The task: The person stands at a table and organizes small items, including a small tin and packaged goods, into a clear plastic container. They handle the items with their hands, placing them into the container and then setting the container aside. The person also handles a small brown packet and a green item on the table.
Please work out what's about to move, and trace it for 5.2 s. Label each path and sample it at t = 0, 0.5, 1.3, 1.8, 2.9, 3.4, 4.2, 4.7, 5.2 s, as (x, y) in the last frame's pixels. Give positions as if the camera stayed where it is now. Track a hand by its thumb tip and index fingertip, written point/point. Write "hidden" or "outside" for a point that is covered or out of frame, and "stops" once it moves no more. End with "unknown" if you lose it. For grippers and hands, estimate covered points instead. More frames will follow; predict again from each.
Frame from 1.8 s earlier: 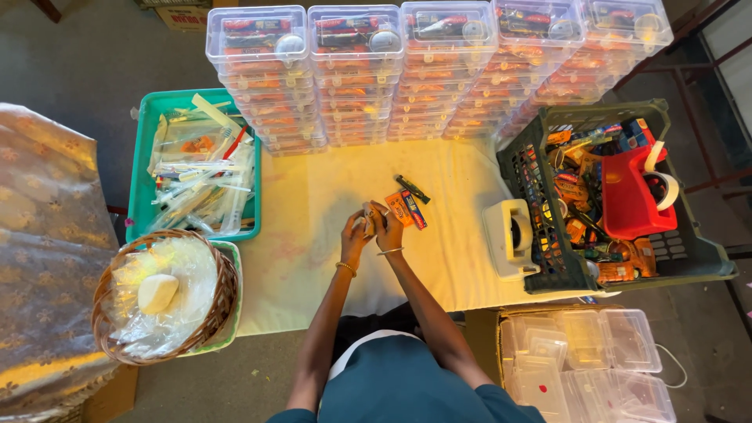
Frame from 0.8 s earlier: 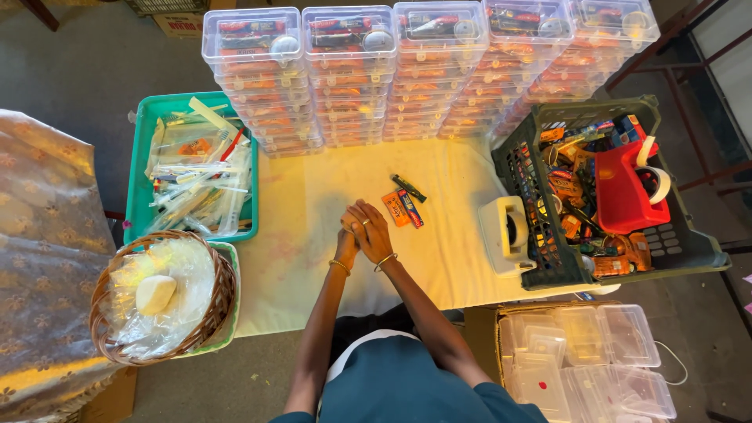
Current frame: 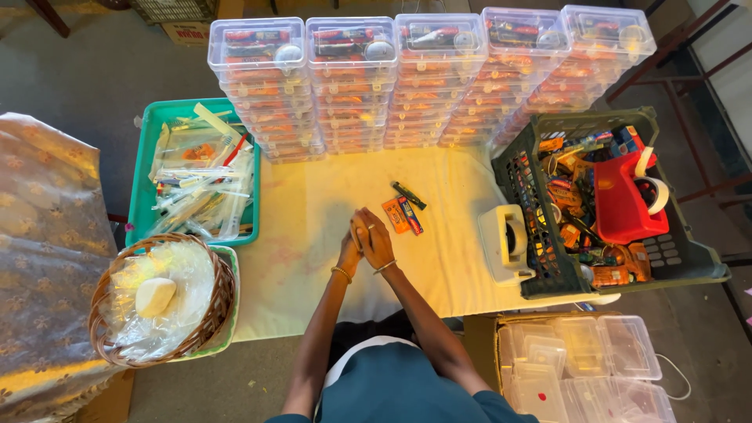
small round tin: (354, 231) (352, 235) (359, 234) hidden hidden (371, 237) (370, 244) stops
left hand: (363, 225)/(362, 215) (362, 229)/(368, 233) (365, 226)/(368, 225) (359, 228)/(364, 225) (356, 232)/(359, 224) (377, 242)/(379, 227) (374, 245)/(373, 227) (380, 249)/(375, 237) (377, 244)/(373, 228)
right hand: (364, 221)/(362, 208) (358, 235)/(356, 219) (372, 221)/(370, 211) (359, 232)/(358, 218) (351, 237)/(350, 219) (383, 215)/(378, 216) (381, 215)/(372, 216) stops

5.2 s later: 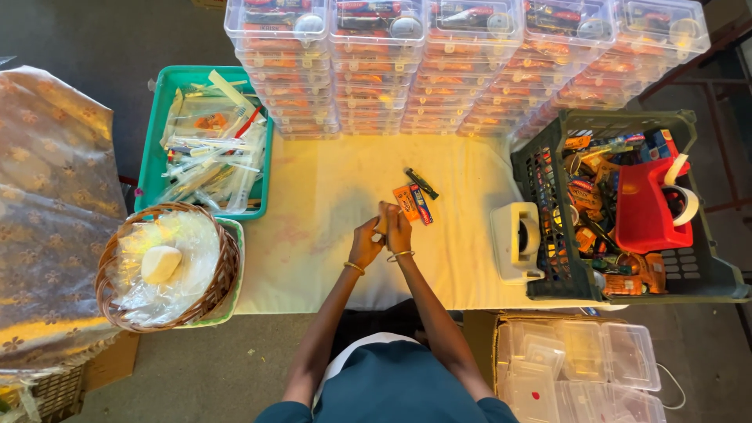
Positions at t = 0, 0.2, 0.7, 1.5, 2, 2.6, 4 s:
small round tin: (378, 234) (385, 226) (383, 227) (384, 213) (385, 229) (382, 220) (379, 227)
left hand: (387, 233)/(385, 217) (393, 238)/(391, 214) (392, 237)/(389, 220) (392, 227)/(390, 213) (390, 234)/(389, 218) (380, 216)/(384, 208) (380, 224)/(386, 220)

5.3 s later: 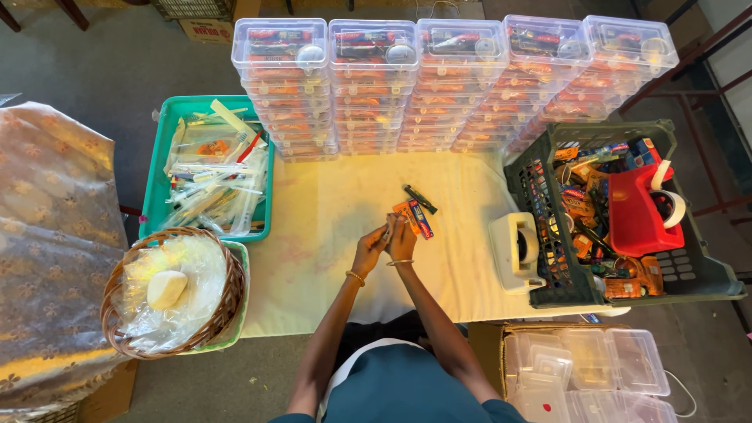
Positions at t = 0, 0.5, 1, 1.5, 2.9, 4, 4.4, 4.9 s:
small round tin: (385, 235) (377, 241) (377, 234) (370, 243) (377, 235) (374, 237) (356, 229) (365, 235)
left hand: (385, 238)/(391, 225) (382, 243)/(389, 235) (370, 230)/(367, 226) (365, 233)/(375, 231) (380, 238)/(379, 226) (374, 247)/(371, 224) (361, 231)/(351, 219) (358, 224)/(367, 221)
right hand: (399, 217)/(392, 213) (381, 229)/(379, 226) (394, 222)/(390, 216) (371, 230)/(373, 220) (388, 222)/(381, 215) (386, 221)/(379, 213) (386, 223)/(386, 218) (369, 229)/(368, 221)

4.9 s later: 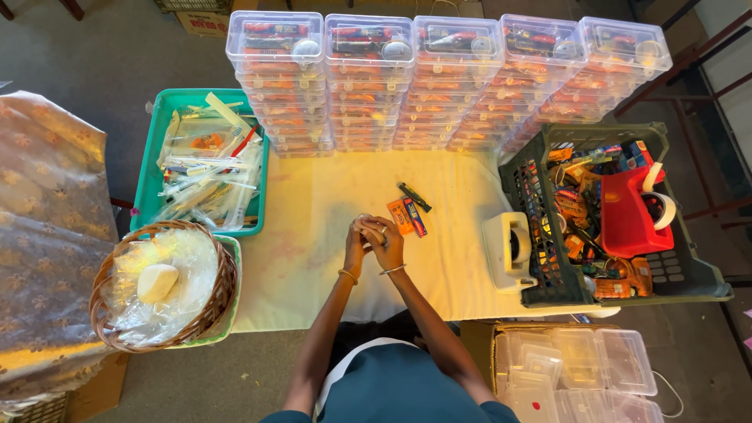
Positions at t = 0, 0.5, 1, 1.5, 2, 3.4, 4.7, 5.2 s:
small round tin: (364, 234) (375, 231) (369, 213) (374, 224) (384, 226) (378, 236) (316, 211) (324, 221)
flat orange packet: (399, 215) (399, 215) (399, 215) (399, 215) (399, 215) (399, 215) (390, 229) (375, 254)
small brown wiping scrap: (380, 220) (380, 217) (382, 216) (383, 216) (388, 216) (382, 219) (378, 245) (387, 252)
left hand: (357, 223)/(366, 219) (364, 223)/(377, 224) (361, 212)/(367, 207) (374, 222)/(376, 213) (388, 233)/(383, 219) (380, 237)/(381, 231) (319, 236)/(321, 209) (368, 252)/(362, 242)
right hand: (369, 228)/(368, 219) (379, 220)/(381, 215) (384, 225)/(384, 214) (384, 224)/(381, 210) (397, 217)/(384, 211) (387, 224)/(379, 214) (374, 250)/(384, 234) (385, 250)/(390, 244)

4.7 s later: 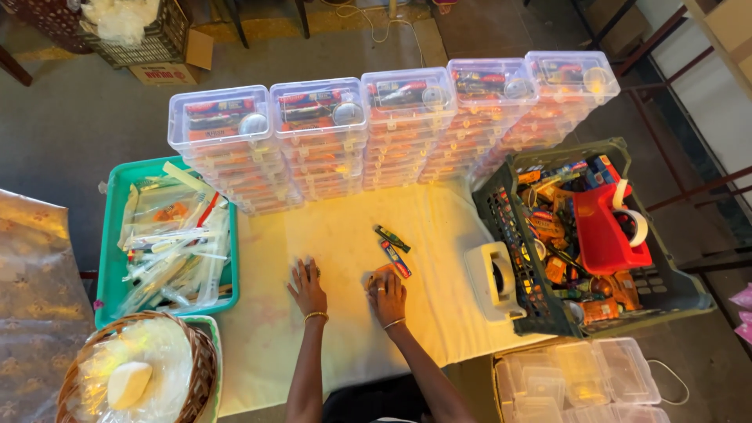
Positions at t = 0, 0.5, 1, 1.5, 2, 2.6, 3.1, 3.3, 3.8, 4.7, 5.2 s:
small round tin: (304, 266) (322, 285) stops
flat orange packet: (384, 274) (371, 301) (375, 291) (372, 303) (370, 305) (364, 295) (370, 297) (372, 298) (381, 276) (387, 294) (379, 285)
small brown wiping scrap: (374, 288) (383, 293) (396, 292) (379, 287) (378, 281) hidden hidden hidden hidden (389, 272) (393, 274)
left hand: (312, 285)/(311, 257) (364, 295)/(357, 284) (375, 306)/(368, 284) (367, 286)/(374, 275) (363, 283)/(380, 279) (354, 279)/(357, 287) (356, 280)/(363, 282) (373, 276)/(382, 274) (350, 271)/(378, 267) (390, 279)/(394, 279) (387, 280)/(379, 275)
right hand: (370, 293)/(379, 275) (382, 290)/(386, 284) (396, 275)/(394, 274) (376, 290)/(381, 281) (376, 282)/(379, 274) (367, 289)/(365, 276) (363, 293)/(362, 280) (376, 285)/(381, 278) (360, 291)/(357, 276) (387, 272)/(393, 264) (392, 276)/(399, 272)

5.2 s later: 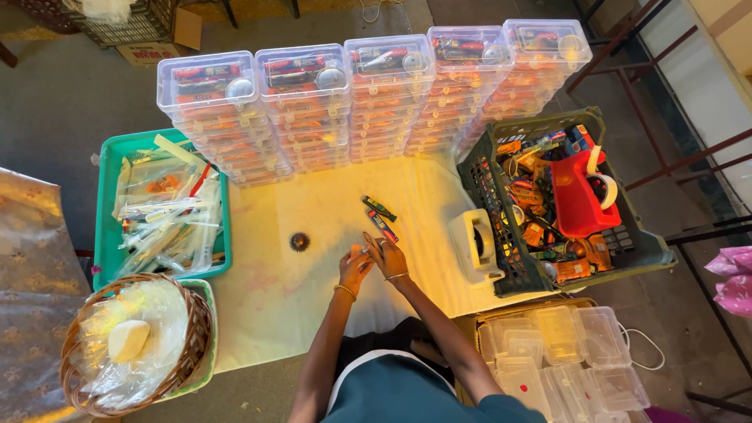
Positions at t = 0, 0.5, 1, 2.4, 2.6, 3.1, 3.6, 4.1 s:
flat orange packet: (357, 255) (355, 253) hidden (352, 238) (359, 255) (359, 249) (374, 251) (361, 252)
small brown wiping scrap: (370, 243) (356, 238) hidden hidden (368, 233) (369, 225) (376, 230) hidden
left hand: (366, 252)/(359, 247) (348, 244)/(356, 235) (334, 239)/(367, 233) (334, 235)/(355, 232) (350, 234)/(369, 231) (343, 226)/(365, 221) (355, 226)/(388, 231) (339, 229)/(368, 228)
right hand: (369, 245)/(376, 241) (359, 247)/(361, 232) (362, 247)/(360, 232) (349, 258)/(347, 242) (361, 244)/(366, 228) (370, 227)/(369, 210) (373, 233)/(370, 222) (366, 238)/(363, 233)

